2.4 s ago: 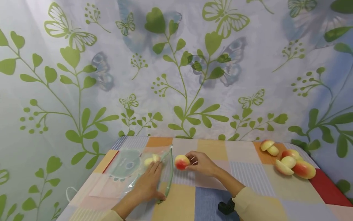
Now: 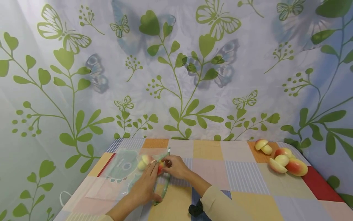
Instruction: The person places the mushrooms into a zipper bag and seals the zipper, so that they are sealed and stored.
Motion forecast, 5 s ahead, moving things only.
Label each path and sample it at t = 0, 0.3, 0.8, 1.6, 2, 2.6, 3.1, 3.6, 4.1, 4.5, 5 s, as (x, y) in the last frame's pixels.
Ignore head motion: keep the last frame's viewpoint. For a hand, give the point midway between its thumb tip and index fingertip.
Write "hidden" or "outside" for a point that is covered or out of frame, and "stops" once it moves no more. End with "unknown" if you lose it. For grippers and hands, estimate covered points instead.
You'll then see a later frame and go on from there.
red-capped yellow toy mushroom: (160, 168) (159, 167) (148, 165) stops
right hand: (163, 167) (163, 166) (163, 166) (174, 162) (181, 160) (192, 159) (203, 159) (219, 154) (236, 153) (252, 150) (271, 150)

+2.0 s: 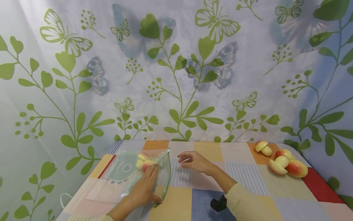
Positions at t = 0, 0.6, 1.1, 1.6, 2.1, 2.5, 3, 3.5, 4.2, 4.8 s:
right hand: (181, 162) (192, 161) (203, 160) (219, 156) (236, 155) (252, 152) (271, 151) (281, 155) (282, 163) (282, 164)

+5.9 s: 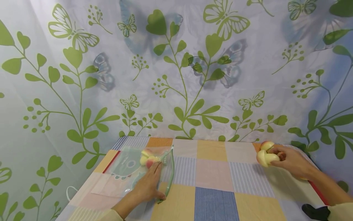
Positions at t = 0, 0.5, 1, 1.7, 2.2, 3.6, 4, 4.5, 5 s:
red-capped yellow toy mushroom: (267, 158) (253, 160) (240, 159) (222, 158) (210, 158) (184, 162) (179, 164) (173, 165) (168, 165)
right hand: (272, 159) (259, 160) (247, 160) (229, 158) (217, 158) (191, 162) (185, 164) (180, 165) (174, 164)

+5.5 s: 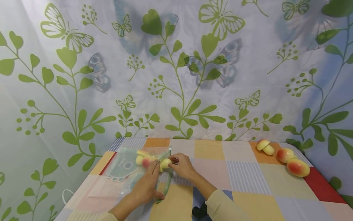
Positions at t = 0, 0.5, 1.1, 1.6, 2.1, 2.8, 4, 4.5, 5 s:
red-capped yellow toy mushroom: (164, 164) (162, 162) (157, 161) stops
right hand: (170, 163) (169, 163) (166, 163) (169, 161) (175, 163) (189, 161) (217, 157) (230, 156) (250, 152)

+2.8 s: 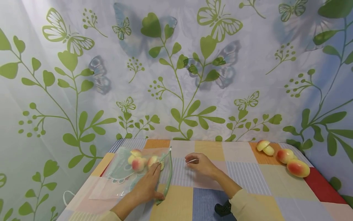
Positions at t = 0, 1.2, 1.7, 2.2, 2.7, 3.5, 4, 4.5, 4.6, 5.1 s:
right hand: (189, 162) (216, 158) (230, 156) (250, 152) (273, 150) (302, 156) (307, 162) (309, 166) (309, 167) (305, 165)

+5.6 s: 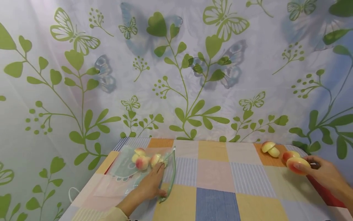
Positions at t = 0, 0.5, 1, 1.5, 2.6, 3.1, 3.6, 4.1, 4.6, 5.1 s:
red-capped yellow toy mushroom: (298, 166) (280, 159) (265, 156) (255, 156) (233, 158) (221, 159) (208, 159) (194, 161) (178, 165) (172, 167)
right hand: (305, 163) (286, 157) (270, 155) (259, 155) (237, 157) (225, 158) (212, 160) (198, 162) (181, 165) (176, 167)

